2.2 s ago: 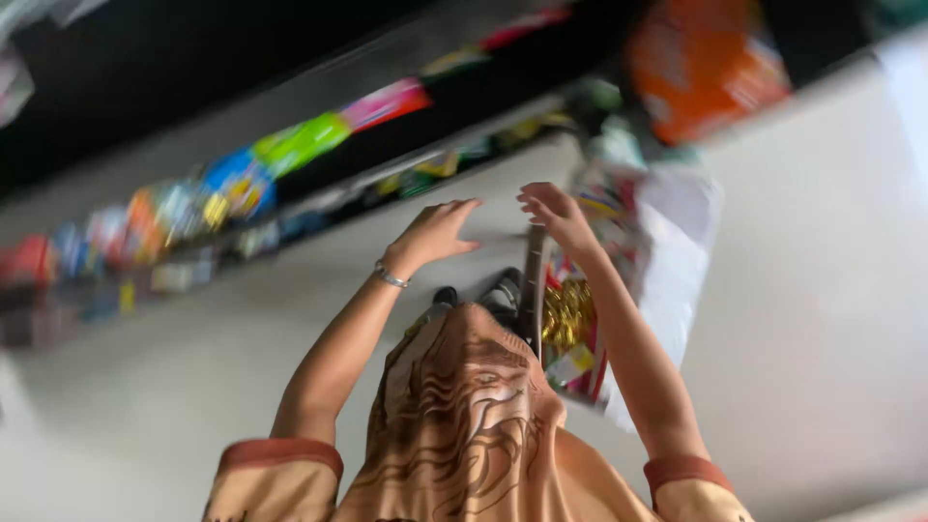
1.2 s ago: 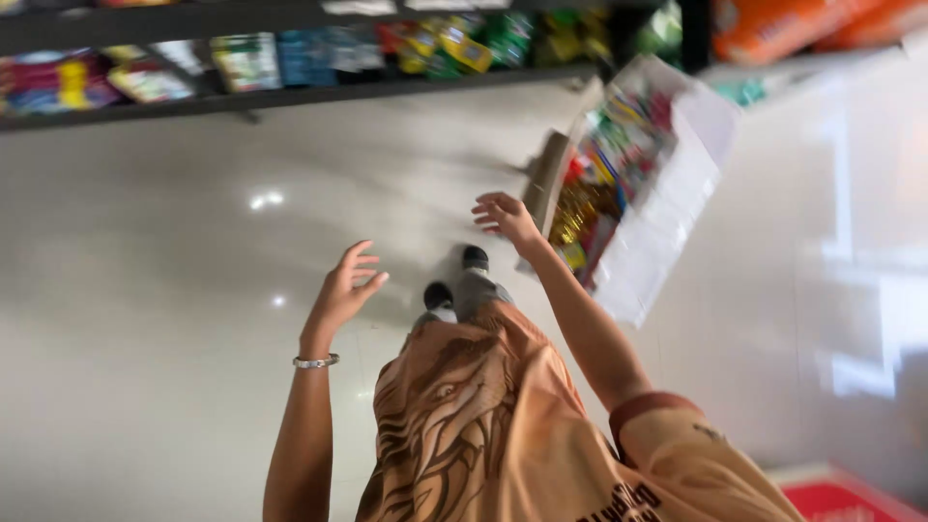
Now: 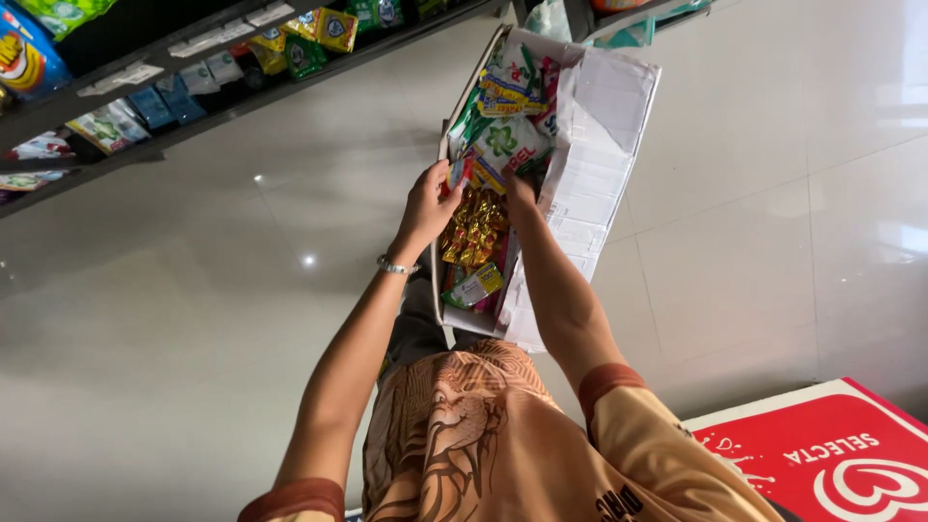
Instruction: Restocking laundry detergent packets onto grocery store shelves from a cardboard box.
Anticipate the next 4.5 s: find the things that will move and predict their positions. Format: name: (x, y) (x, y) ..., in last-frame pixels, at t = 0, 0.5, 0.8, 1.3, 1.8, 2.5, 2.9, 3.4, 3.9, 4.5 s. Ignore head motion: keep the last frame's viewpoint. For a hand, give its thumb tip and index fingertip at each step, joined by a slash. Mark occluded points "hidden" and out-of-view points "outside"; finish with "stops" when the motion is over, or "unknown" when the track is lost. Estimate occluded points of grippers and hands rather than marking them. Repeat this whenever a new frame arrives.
strip of green and white Ariel detergent sachets: (506, 146) (506, 141) (502, 137) (495, 141) (477, 155) (455, 139) (409, 154) (65, 509) outside outside
left hand: (461, 186)/(447, 159) (471, 128)/(460, 110) (463, 113)/(459, 118) (467, 166)/(465, 151) (450, 176)/(449, 157) (424, 162)/(429, 148) (306, 175)/(326, 158) outside outside outside
right hand: (505, 168)/(508, 172) (480, 179)/(504, 158) (471, 172)/(491, 159) (487, 169)/(491, 178) (478, 185)/(500, 181) (459, 172)/(492, 122) (447, 199)/(468, 119) (191, 477)/(173, 408) (91, 468)/(44, 452) outside

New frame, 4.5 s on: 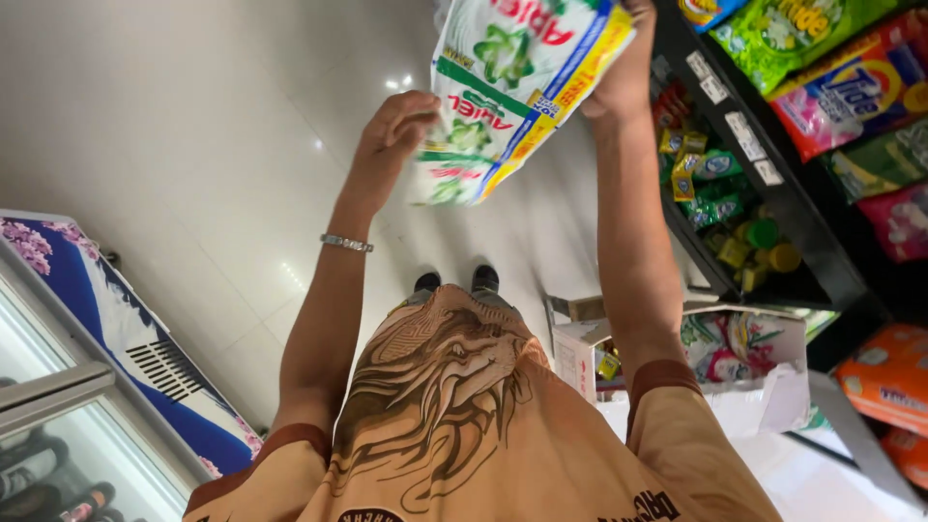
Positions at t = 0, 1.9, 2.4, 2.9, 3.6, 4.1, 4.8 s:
strip of green and white Ariel detergent sachets: (508, 90) outside (472, 16) (427, 67) (150, 144) (60, 127) outside
left hand: (425, 124)/(428, 97) outside outside outside (77, 104)/(106, 89) outside outside

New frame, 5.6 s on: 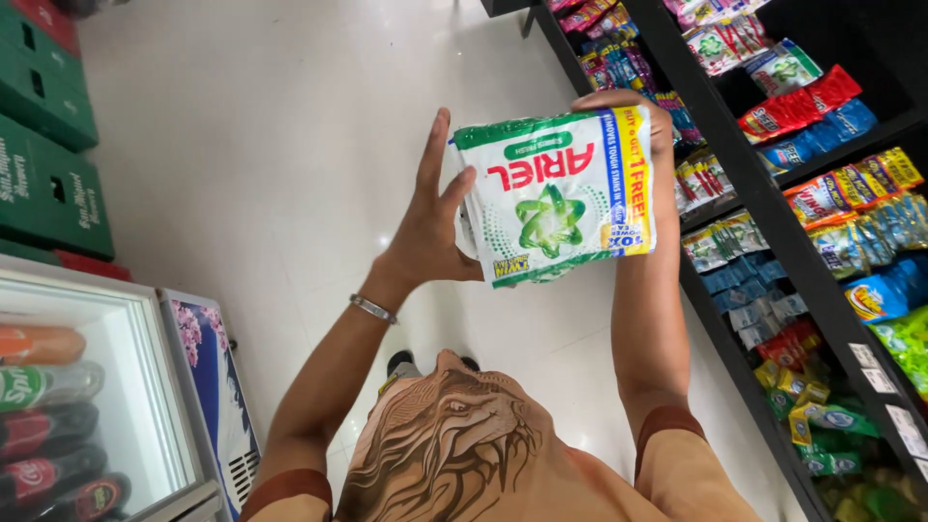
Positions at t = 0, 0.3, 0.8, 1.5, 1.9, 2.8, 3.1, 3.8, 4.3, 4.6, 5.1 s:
strip of green and white Ariel detergent sachets: (554, 196) (541, 194) (494, 165) (489, 171) (499, 176) (464, 212) (457, 199) (456, 209) (460, 216) (456, 219) (454, 202)
left hand: (513, 280)/(465, 167) (461, 247)/(444, 131) (483, 177)/(455, 139) (461, 181)/(444, 114) (452, 171)/(449, 137) (415, 166)/(441, 179) (417, 175)/(433, 171) (435, 198)/(442, 213) (440, 208)/(437, 225) (430, 212)/(435, 225) (427, 207)/(431, 196)
right hand: (593, 121)/(587, 105) (587, 134)/(588, 112) (590, 150)/(541, 150) (520, 191)/(532, 150) (522, 193)/(533, 158) (528, 185)/(489, 184) (494, 212)/(496, 185) (472, 195)/(501, 186) (475, 203)/(496, 198) (473, 202)/(501, 202) (477, 188)/(491, 196)

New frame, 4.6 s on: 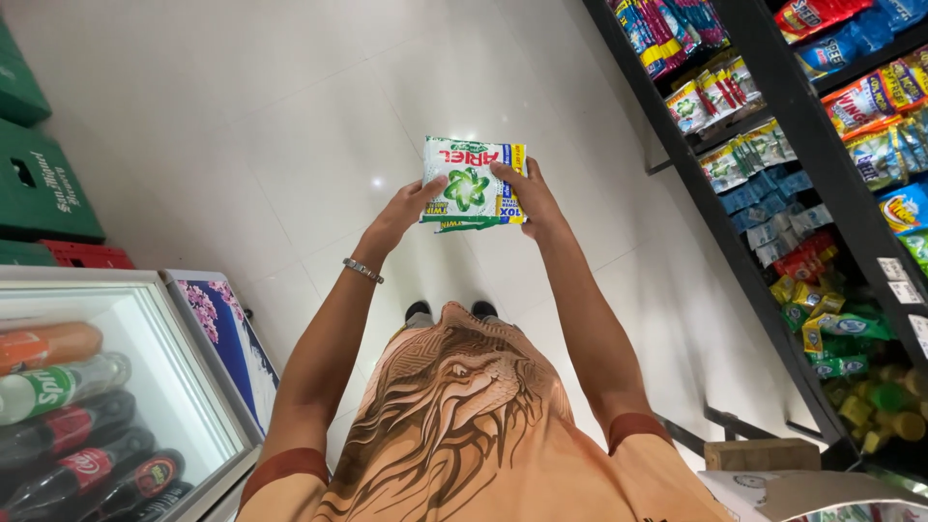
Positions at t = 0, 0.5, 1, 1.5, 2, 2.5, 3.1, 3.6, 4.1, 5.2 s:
strip of green and white Ariel detergent sachets: (473, 183) (471, 166) (451, 202) (470, 163) (472, 178) (472, 187) (452, 183) (416, 160) (411, 59) outside
left hand: (445, 180)/(449, 191) (444, 177)/(443, 160) (437, 188)/(447, 142) (452, 152)/(435, 141) (452, 201)/(440, 131) (457, 206)/(459, 145) (444, 188)/(418, 104) (400, 155)/(411, 136) (383, 52)/(396, 43) outside
right hand: (493, 165)/(520, 157) (497, 148)/(509, 153) (476, 200)/(481, 162) (468, 167)/(487, 154) (538, 195)/(500, 158) (557, 181)/(488, 143) (530, 176)/(459, 149) (421, 152)/(433, 125) (488, 20)/(478, 8) outside

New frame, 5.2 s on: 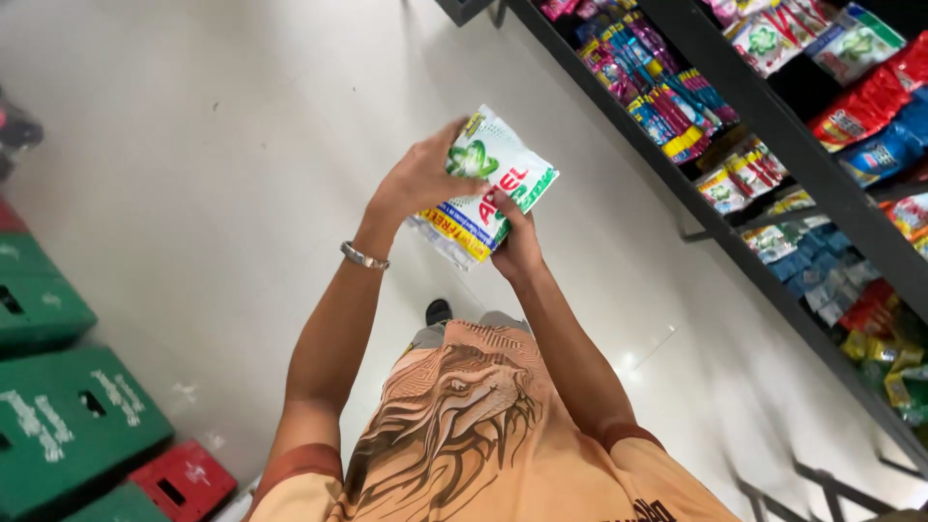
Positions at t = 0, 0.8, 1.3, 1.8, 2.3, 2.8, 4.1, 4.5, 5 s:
strip of green and white Ariel detergent sachets: (487, 184) (607, 7) (680, 2) (793, 98) (799, 92) (848, 42) (828, 46) (842, 35) (842, 35)
left hand: (483, 187)/(456, 123) (580, 17)/outside (648, 7)/outside (769, 96)/(761, 79) (768, 109)/(793, 63) (829, 42)/(847, 14) (781, 71)/(835, 45) (784, 79)/(779, 82) (801, 158)/(821, 132)
right hand: (497, 196)/(489, 182) (631, 68)/(646, 51) (681, 33)/(692, 44) (779, 123)/(784, 130) (797, 114)/(818, 105) (865, 48)/(882, 41) (792, 82)/(835, 56) (780, 135)/(780, 136) (814, 218)/(826, 215)

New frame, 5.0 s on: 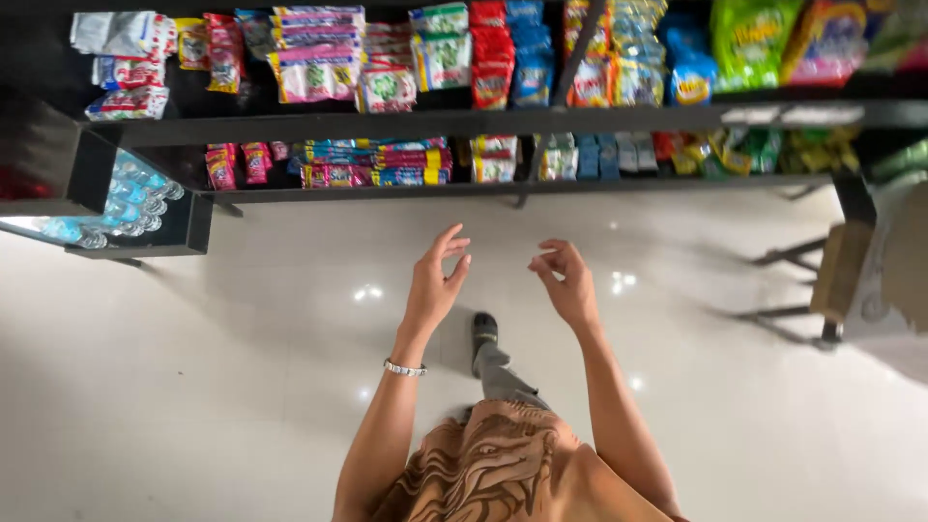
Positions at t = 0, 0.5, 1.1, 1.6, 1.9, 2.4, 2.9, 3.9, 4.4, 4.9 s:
single green and white Ariel detergent packet: hidden hidden hidden (917, 269) (917, 269) (917, 269) (920, 262) outside outside outside
left hand: (469, 257)/(460, 226) (640, 394)/(641, 361) outside outside outside outside outside outside outside outside
right hand: (536, 261)/(542, 247) (689, 412)/(693, 393) outside outside outside outside outside outside outside outside

